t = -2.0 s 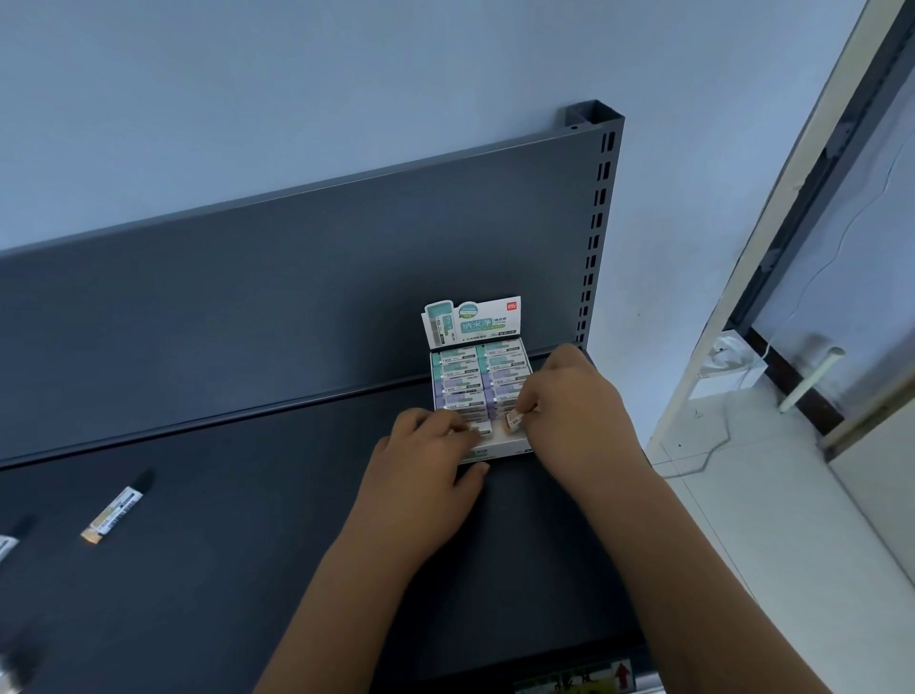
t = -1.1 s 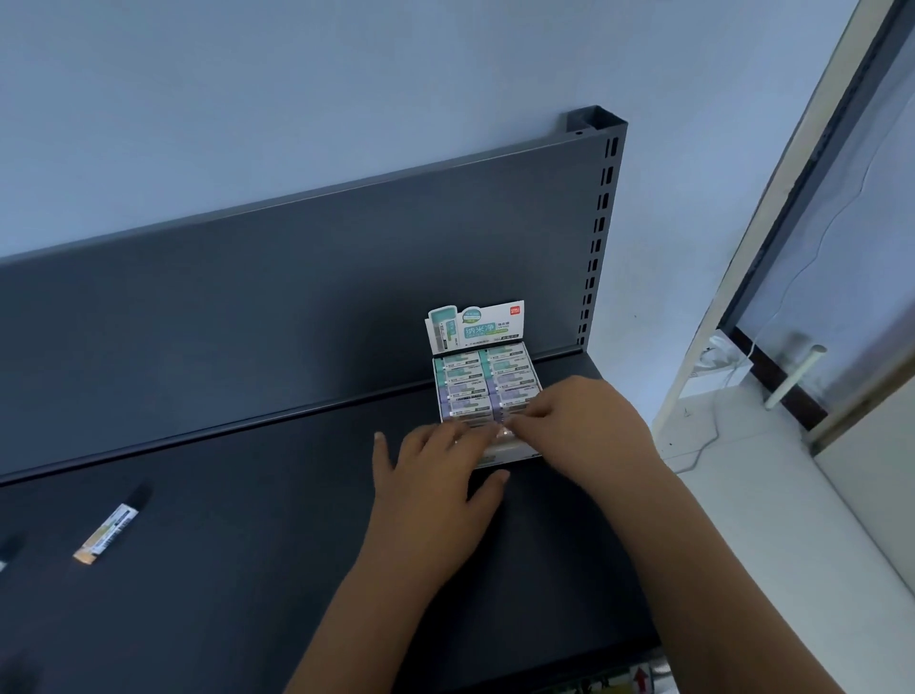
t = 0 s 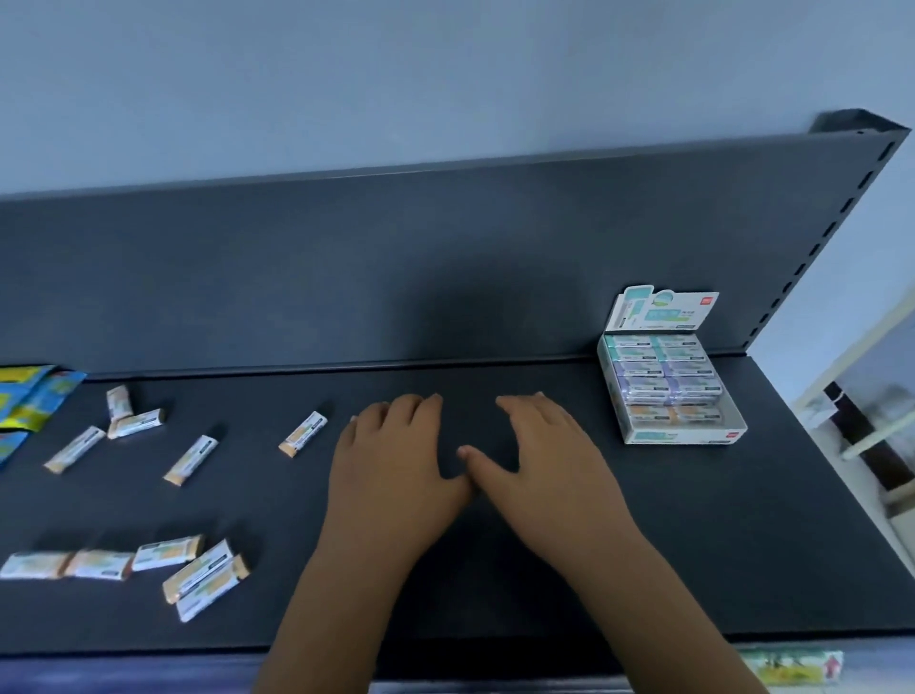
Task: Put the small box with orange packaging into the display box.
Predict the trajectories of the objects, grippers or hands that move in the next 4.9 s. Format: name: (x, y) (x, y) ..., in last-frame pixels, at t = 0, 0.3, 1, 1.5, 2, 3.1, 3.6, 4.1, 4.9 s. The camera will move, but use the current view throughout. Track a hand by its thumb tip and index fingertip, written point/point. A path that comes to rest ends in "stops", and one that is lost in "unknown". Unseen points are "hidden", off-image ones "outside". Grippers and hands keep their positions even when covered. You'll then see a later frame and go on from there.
small orange-and-white eraser box: (74, 449) (74, 449) (74, 449) (64, 452) (56, 488) (445, 460) (645, 441) (663, 417) (662, 422)
small orange-and-white eraser box: (190, 459) (190, 459) (190, 459) (134, 477) (127, 494) (467, 414) (670, 419) (703, 408) (712, 422)
left hand: (470, 461)/(437, 396) (446, 473)/(418, 411) (89, 519)/(90, 463) (13, 507)/(63, 451) (38, 497)/(53, 465) (451, 472)/(459, 446) (656, 455)/(668, 425) (660, 428)/(677, 402) (663, 431)/(669, 416)
right hand: (463, 447)/(496, 390) (439, 449)/(469, 398) (116, 516)/(147, 471) (100, 520)/(102, 465) (92, 506)/(111, 492) (498, 431)/(494, 423) (709, 439)/(699, 417) (731, 415)/(719, 387) (740, 415)/(713, 397)

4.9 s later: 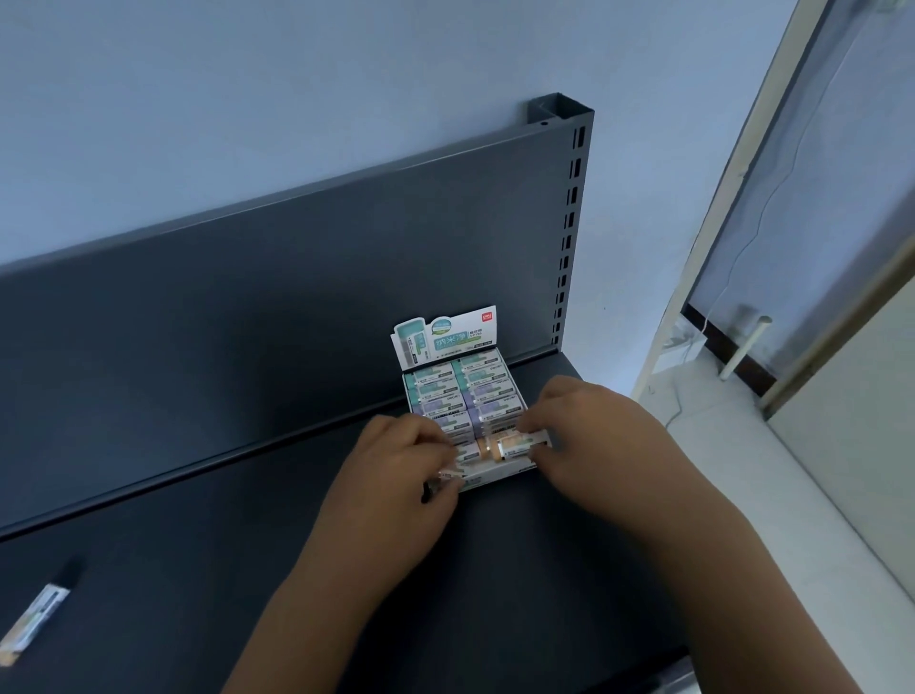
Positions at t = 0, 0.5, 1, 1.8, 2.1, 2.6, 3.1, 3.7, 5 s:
left hand: (457, 482)/(464, 460) (463, 487)/(461, 485) (474, 498)/(473, 474) (472, 504)/(468, 477) (468, 502)/(426, 409) (415, 575)/(333, 490) (349, 609)/(287, 536) outside outside
right hand: (532, 438)/(509, 421) (527, 446)/(502, 429) (540, 441)/(500, 429) (490, 455)/(491, 436) (460, 440)/(470, 392) (420, 497)/(463, 414) (347, 587)/(396, 474) outside outside

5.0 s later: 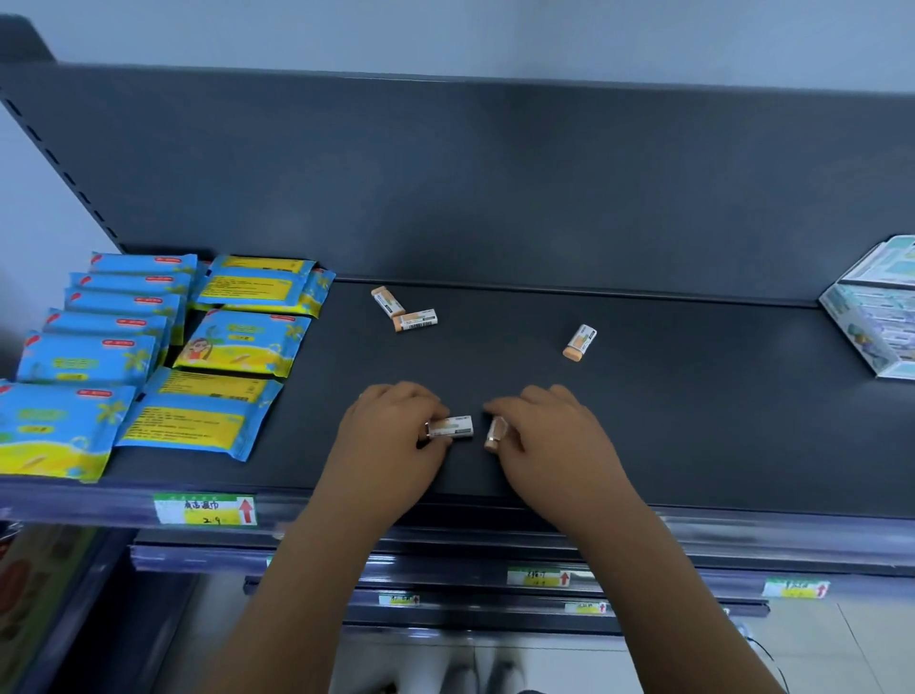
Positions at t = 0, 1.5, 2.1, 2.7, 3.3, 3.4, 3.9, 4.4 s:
small orange-and-white eraser box: (449, 426) outside outside outside outside outside outside outside
small orange-and-white eraser box: (496, 432) outside outside outside outside outside outside outside
left hand: (443, 437)/(445, 420) (898, 344)/(905, 325) (914, 348)/(911, 344) outside/(904, 339) outside/(906, 345) outside/(907, 343) outside outside/(820, 305)
right hand: (512, 432)/(492, 418) outside outside outside outside outside outside outside/(895, 290)

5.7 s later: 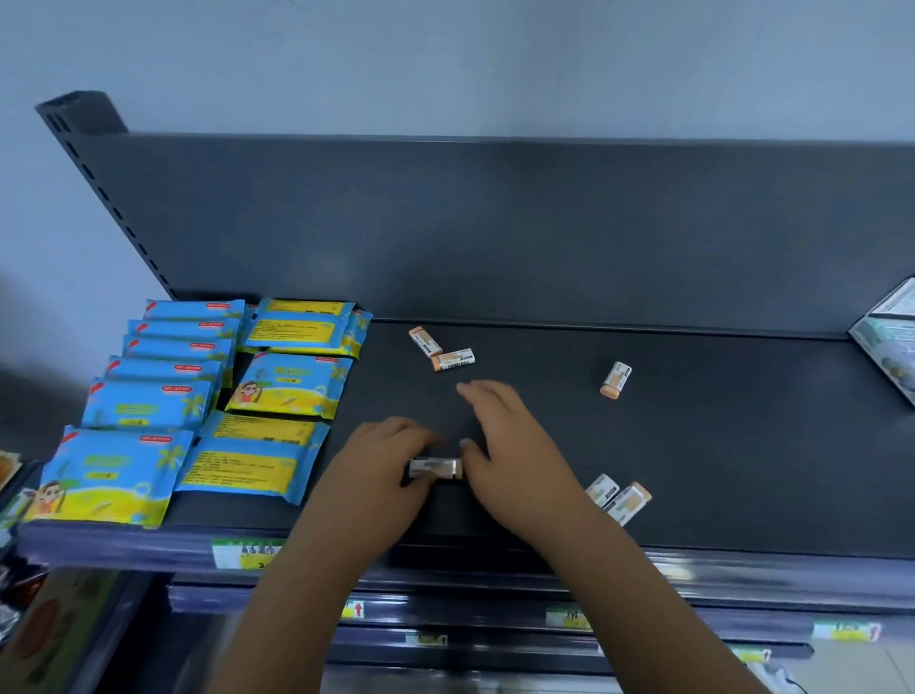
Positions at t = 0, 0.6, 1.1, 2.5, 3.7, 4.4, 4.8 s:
small orange-and-white eraser box: (435, 468) (406, 450) (396, 443) (657, 405) outside outside outside
small orange-and-white eraser box: (453, 359) (441, 360) (437, 412) (687, 420) outside outside outside
left hand: (425, 477)/(438, 448) (382, 458)/(403, 448) (384, 449)/(374, 456) (629, 415)/(629, 393) outside outside outside
right hand: (469, 442)/(461, 386) (464, 392)/(435, 353) (458, 416)/(448, 418) (721, 431)/(705, 410) outside outside outside

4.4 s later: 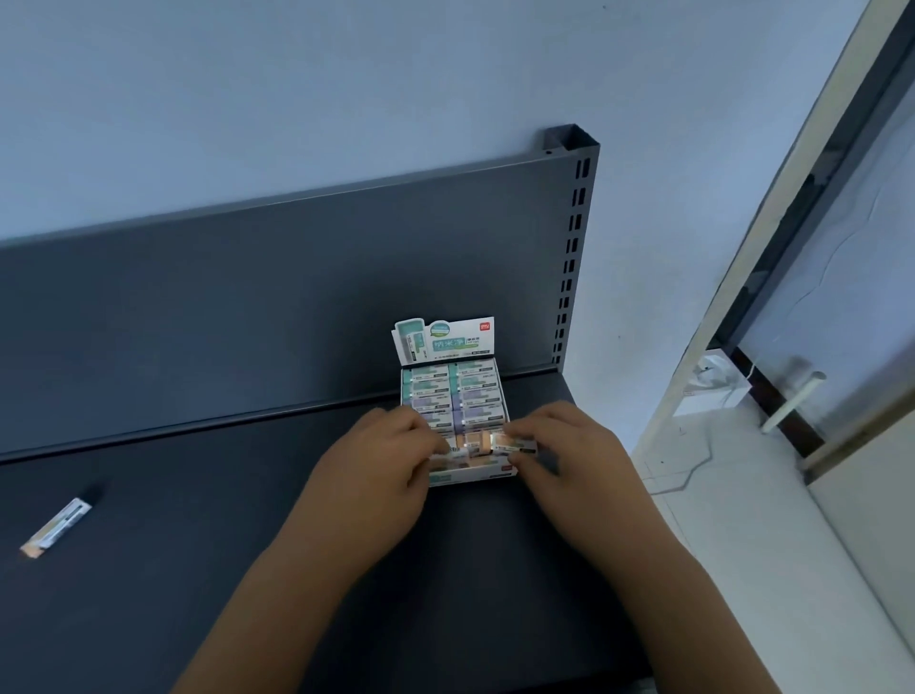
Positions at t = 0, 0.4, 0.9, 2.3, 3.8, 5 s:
small orange-and-white eraser box: (448, 458) (449, 465) (444, 466) hidden (291, 525) hidden
small orange-and-white eraser box: (510, 444) (505, 450) (494, 454) hidden (316, 529) hidden
left hand: (426, 462)/(448, 453) (447, 470)/(450, 464) (445, 482)/(442, 463) (313, 517)/(302, 459) outside outside
right hand: (519, 459)/(505, 431) (510, 466)/(500, 436) (504, 462)/(492, 447) (344, 510)/(383, 460) outside/(47, 558) outside

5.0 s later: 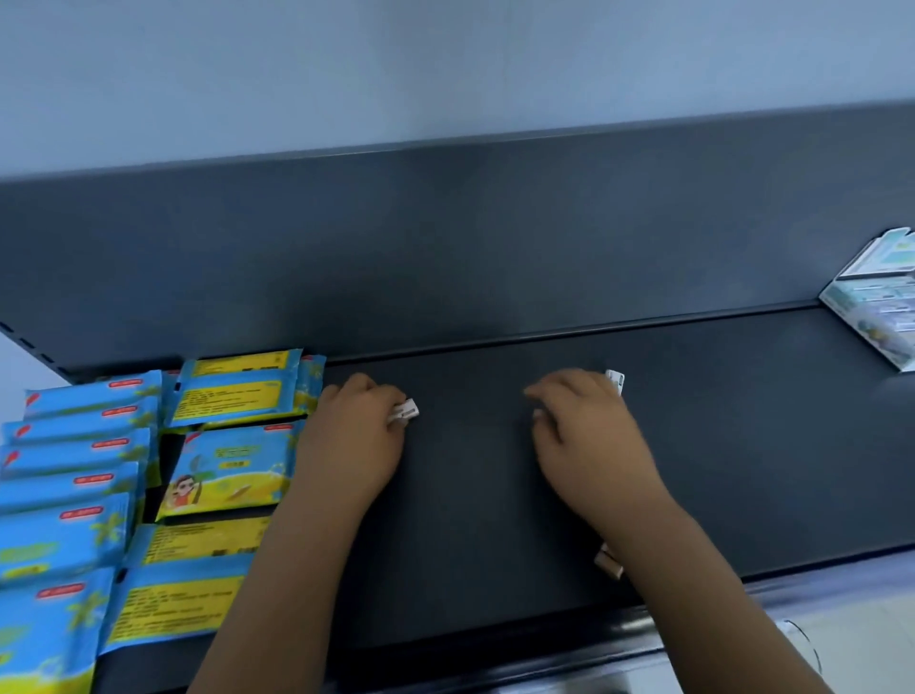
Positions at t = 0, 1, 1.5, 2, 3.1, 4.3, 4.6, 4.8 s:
small orange-and-white eraser box: (403, 411) (405, 416) (503, 408) (877, 382) outside outside stops
small orange-and-white eraser box: (613, 382) (511, 445) (546, 413) (806, 384) outside outside stops
left hand: (397, 415)/(402, 402) (409, 414)/(410, 407) (490, 421)/(496, 397) (792, 388)/(777, 387) outside outside outside outside
right hand: (549, 419)/(535, 399) (513, 439)/(510, 450) (545, 422)/(532, 401) (833, 389)/(823, 373) outside outside outside outside

